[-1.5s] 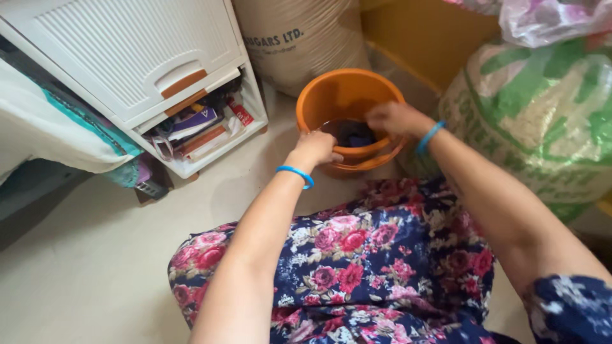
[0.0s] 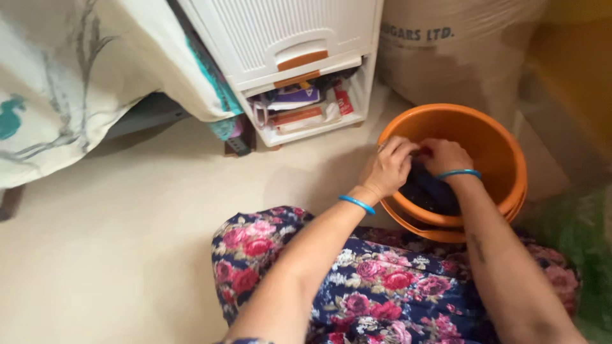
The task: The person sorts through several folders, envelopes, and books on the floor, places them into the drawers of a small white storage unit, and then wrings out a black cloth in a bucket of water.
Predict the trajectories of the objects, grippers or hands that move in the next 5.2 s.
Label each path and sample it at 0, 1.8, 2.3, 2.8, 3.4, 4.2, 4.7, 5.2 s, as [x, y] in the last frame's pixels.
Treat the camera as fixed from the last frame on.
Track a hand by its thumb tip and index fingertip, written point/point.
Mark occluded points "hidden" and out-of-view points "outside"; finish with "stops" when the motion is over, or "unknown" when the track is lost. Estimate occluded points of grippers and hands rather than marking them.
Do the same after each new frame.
dark wet cloth: [427, 189] [433, 169] stops
white cabinet flap door with orange handle: [287, 33] hidden outside outside [251, 4] [248, 8] [324, 18] [378, 25]
right hand: [421, 155]/[419, 146] [434, 143]/[445, 124] [431, 127]/[452, 76] [381, 31]/outside [385, 84]/[379, 65] [357, 10]/outside unknown

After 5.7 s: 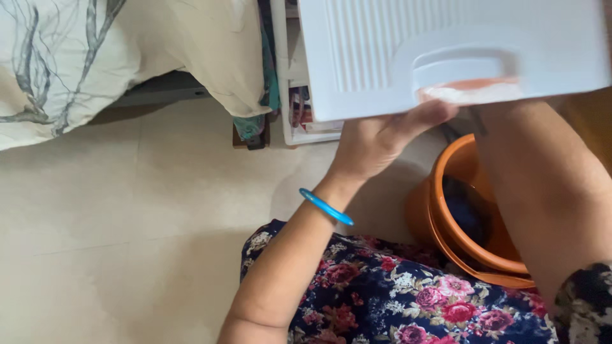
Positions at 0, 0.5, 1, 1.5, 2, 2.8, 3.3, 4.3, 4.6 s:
white cabinet flap door with orange handle: [449, 53] [427, 49] [389, 42] [384, 67] stops
bundle of notebooks and papers with lime green cover: hidden hidden [481, 82] [428, 122] [257, 183] [163, 248] [170, 233] [197, 187] [149, 213]
left hand: [441, 128]/[439, 110] outside/[564, 1] [473, 59]/[472, 47] [331, 124]/[332, 115] [202, 187]/[191, 173] [127, 265]/[149, 239] [139, 255]/[161, 229] [181, 195]/[175, 191] [142, 233]/[120, 232]
right hand: [448, 18]/[467, 2] [442, 16]/outside [452, 94]/[487, 71] [484, 169]/[500, 141] [327, 203]/[329, 177] [221, 222]/[200, 220] [236, 222]/[215, 227] [249, 204]/[247, 186] [242, 214]/[233, 197]

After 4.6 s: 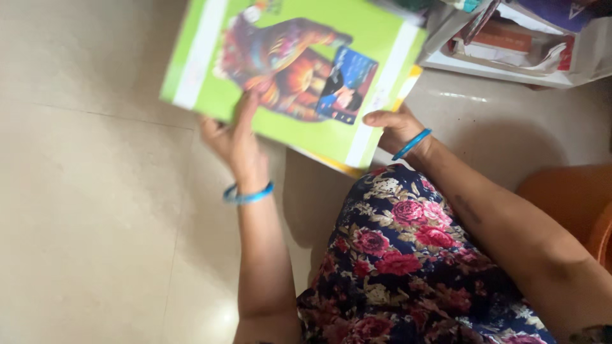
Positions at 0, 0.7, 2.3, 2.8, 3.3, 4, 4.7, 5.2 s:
bundle of notebooks and papers with lime green cover: [292, 76] [382, 111] stops
mathematics book with yellow back cover: hidden hidden hidden hidden hidden outside [302, 69] [292, 78]
left hand: [258, 98]/[232, 87] [330, 73]/[306, 43] outside outside outside [466, 62]/[479, 27] [235, 124]/[247, 98] [228, 133]/[241, 93]
right hand: [369, 122]/[359, 98] outside outside unknown

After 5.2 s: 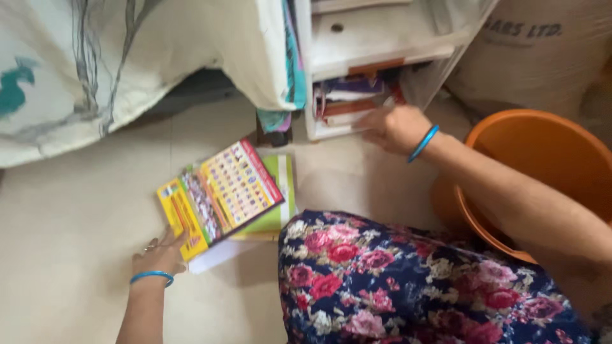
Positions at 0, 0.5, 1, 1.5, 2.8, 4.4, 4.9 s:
clear plastic ruler: [442, 17] outside [414, 63] [369, 56] [349, 126] [210, 206] [210, 206]
red pocket dictionary: hidden hidden hidden hidden [380, 98] outside outside
left hand: [187, 262]/[187, 228] [380, 105]/[381, 74] [410, 70]/[401, 51] [378, 74]/[376, 57] [365, 108]/[348, 105] [291, 138]/[279, 124] [399, 67]/[392, 36]
right hand: [368, 136]/[357, 125] [427, 17]/outside [410, 116]/[409, 101] outside [413, 103]/[426, 79] outside outside

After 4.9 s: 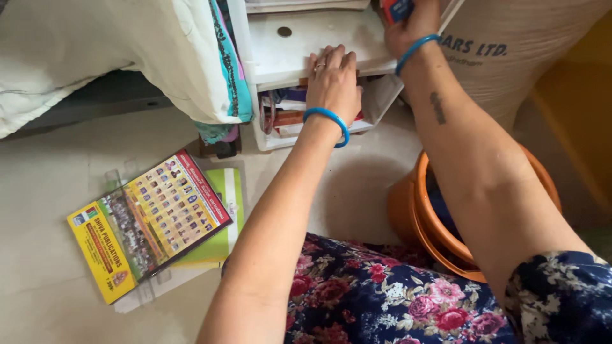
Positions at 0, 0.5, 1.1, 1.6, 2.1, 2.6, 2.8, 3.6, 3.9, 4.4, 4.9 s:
red pocket dictionary: [397, 10] [406, 15] [338, 115] [251, 150] [119, 283] [118, 330] stops
left hand: [358, 86]/[352, 51] [368, 87]/[358, 54] [321, 117]/[299, 94] [239, 158]/[217, 132] [135, 291]/[95, 296] [128, 266]/[62, 271] [204, 196]/[183, 172] [304, 54]/[308, 49] [251, 117]/[248, 111] [220, 150]/[218, 139] [312, 58]/[311, 58]
right hand: outside outside [357, 143]/[372, 122] [267, 195]/[261, 167] [158, 295]/[148, 254] [210, 177]/[191, 161] [286, 92]/[277, 73] [315, 106]/[323, 44] [330, 111]/[331, 50] [343, 55]/[357, 7] [344, 11]/[344, 17]

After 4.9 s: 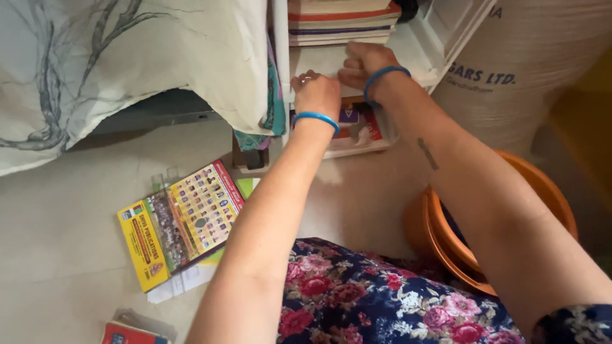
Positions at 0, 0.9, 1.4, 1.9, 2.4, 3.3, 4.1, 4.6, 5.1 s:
stack of notebooks with green and yellow 'hope' cover: [341, 22] [350, 24] [373, 46] [376, 84] [398, 123] [206, 272] [104, 270] [174, 213] [174, 209]
left hand: [324, 83]/[323, 83] [325, 79]/[324, 78] [311, 93]/[323, 80] [301, 89]/[331, 78] [314, 117]/[334, 109] [168, 284]/[186, 268] [82, 276]/[107, 259] [109, 214]/[131, 205] [120, 215]/[127, 225]
right hand: [352, 43]/[353, 49] [346, 9]/[346, 11] [388, 68]/[384, 66] [411, 160]/[411, 137] [430, 222]/[429, 196] [300, 336]/[295, 304] [198, 317]/[200, 299] [201, 294]/[202, 290] [175, 313]/[179, 313]

